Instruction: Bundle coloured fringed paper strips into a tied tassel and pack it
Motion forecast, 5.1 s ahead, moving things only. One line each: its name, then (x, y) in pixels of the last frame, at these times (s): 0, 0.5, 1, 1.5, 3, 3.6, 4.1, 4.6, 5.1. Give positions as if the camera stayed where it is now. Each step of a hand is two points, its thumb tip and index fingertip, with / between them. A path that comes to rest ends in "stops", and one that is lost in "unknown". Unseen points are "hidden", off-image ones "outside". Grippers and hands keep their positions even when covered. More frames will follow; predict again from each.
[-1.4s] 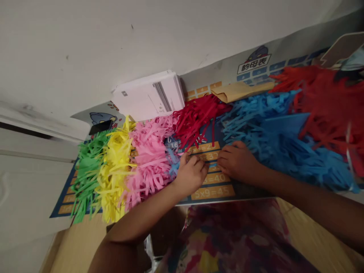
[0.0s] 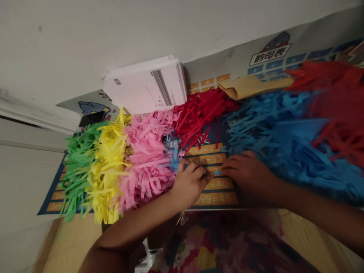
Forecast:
blue fringed paper strip: (218, 174) (221, 184) (238, 248) (246, 225) (214, 202) (228, 197) (227, 199) (242, 201) (250, 221)
left hand: (206, 177)/(211, 174) (216, 190)/(221, 185) (233, 210)/(235, 206) (234, 199)/(238, 200) (223, 183)/(220, 180) (243, 188)/(245, 188) (249, 197)/(246, 192) (252, 195)/(259, 196) (256, 193)/(258, 196)
right hand: (228, 170)/(223, 173) (229, 191)/(222, 189) (236, 213)/(237, 207) (238, 200)/(237, 193) (233, 174)/(233, 172) (247, 185)/(246, 183) (250, 191)/(249, 194) (261, 194)/(252, 194) outside

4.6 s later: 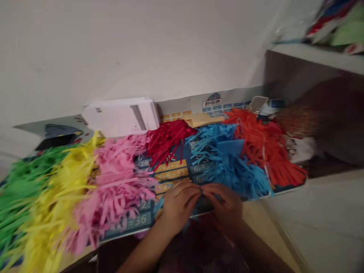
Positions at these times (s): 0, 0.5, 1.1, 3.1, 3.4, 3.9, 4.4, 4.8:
blue fringed paper strip: (196, 199) (200, 213) (194, 207) (192, 224) hidden hidden hidden hidden
thin white string: (264, 155) (270, 151) (205, 181) hidden hidden hidden hidden (256, 146)
left hand: (203, 192)/(207, 192) (205, 190)/(207, 193) (197, 181)/(194, 177) (215, 258)/(214, 265) (219, 266)/(231, 264) (187, 201)/(194, 199) (179, 128)/(177, 128) (172, 130)/(173, 129)
right hand: (209, 191)/(204, 192) (260, 123)/(261, 123) (213, 178)/(214, 187) unknown

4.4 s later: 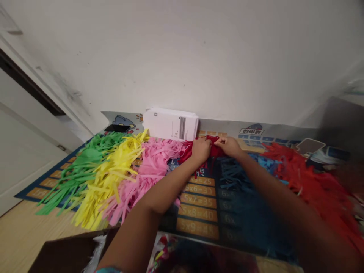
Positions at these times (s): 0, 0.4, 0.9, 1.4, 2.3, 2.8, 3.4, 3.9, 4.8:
left hand: (212, 144)/(210, 144) (204, 144)/(205, 144) (210, 149)/(207, 144) (211, 144)/(211, 145) (212, 147)/(210, 146) (215, 147)/(214, 149) (219, 147)/(212, 147) (213, 143)/(212, 145) (214, 150)/(212, 148)
right hand: (215, 142)/(216, 144) (215, 144)/(216, 145) (217, 147)/(216, 147) (217, 147)/(216, 147) (223, 145)/(223, 146) (223, 147)/(224, 145) (221, 148)/(222, 151) (219, 146)/(219, 146) (221, 147)/(221, 149)

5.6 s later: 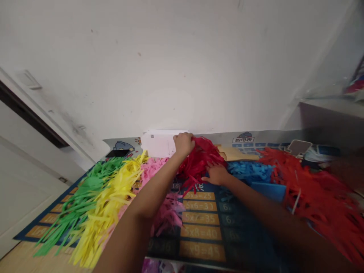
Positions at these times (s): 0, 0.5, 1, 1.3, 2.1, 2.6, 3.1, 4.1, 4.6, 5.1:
dark red fringed paper strip: (200, 153) (189, 158) (216, 221) (217, 226) (209, 215) (209, 215) (213, 213) (206, 210) stops
left hand: (192, 139)/(194, 138) (166, 149)/(169, 150) (197, 234)/(201, 230) (205, 239)/(212, 227) (195, 215)/(193, 221) (195, 213)/(192, 220) (201, 217)/(205, 212) (195, 208)/(192, 216) (195, 209)/(194, 210) (203, 213)/(202, 208)
right hand: (202, 176)/(205, 166) (181, 201)/(175, 181) unknown

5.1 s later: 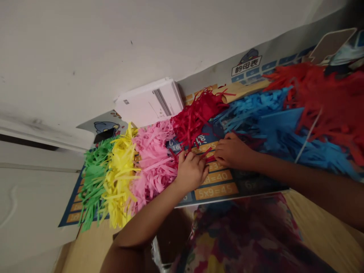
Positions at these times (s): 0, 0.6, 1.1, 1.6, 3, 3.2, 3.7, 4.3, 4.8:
dark red fringed paper strip: (210, 159) (211, 160) (210, 162) (210, 160) (210, 163) (210, 163) (207, 159) (221, 196) (219, 202)
left hand: (209, 165)/(206, 160) (199, 165)/(198, 168) (198, 164)/(197, 169) (208, 167)/(208, 165) (205, 169)/(208, 166) (210, 170)/(208, 168) (206, 162)/(206, 160) (204, 184)/(208, 183) (207, 182)/(209, 183)
right hand: (215, 156)/(219, 159) (222, 155)/(223, 157) (222, 155)/(225, 157) (214, 159)/(217, 162) (217, 162)/(218, 164) (213, 165)/(216, 166) (211, 160)/(210, 160) (208, 181)/(212, 187) (213, 183)/(216, 180)

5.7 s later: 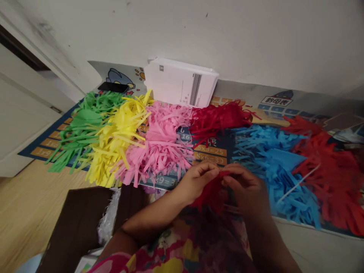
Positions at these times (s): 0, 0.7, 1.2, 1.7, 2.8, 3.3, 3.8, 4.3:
dark red fringed paper strip: (213, 191) (216, 193) (219, 188) (190, 185) (224, 182) (219, 184) (227, 184) (228, 183)
left hand: (221, 170)/(218, 177) (226, 169)/(217, 177) (229, 176)/(225, 181) (199, 164)/(194, 168) (227, 181)/(229, 182) (227, 185)/(229, 181) (233, 187)/(237, 181) (233, 184)/(235, 182)
right hand: (224, 176)/(222, 173) (223, 176)/(221, 172) (230, 173)/(226, 171) (211, 151)/(210, 150) (231, 182)/(229, 180) (232, 185)/(230, 180) (238, 185)/(235, 181) (238, 185)/(236, 177)

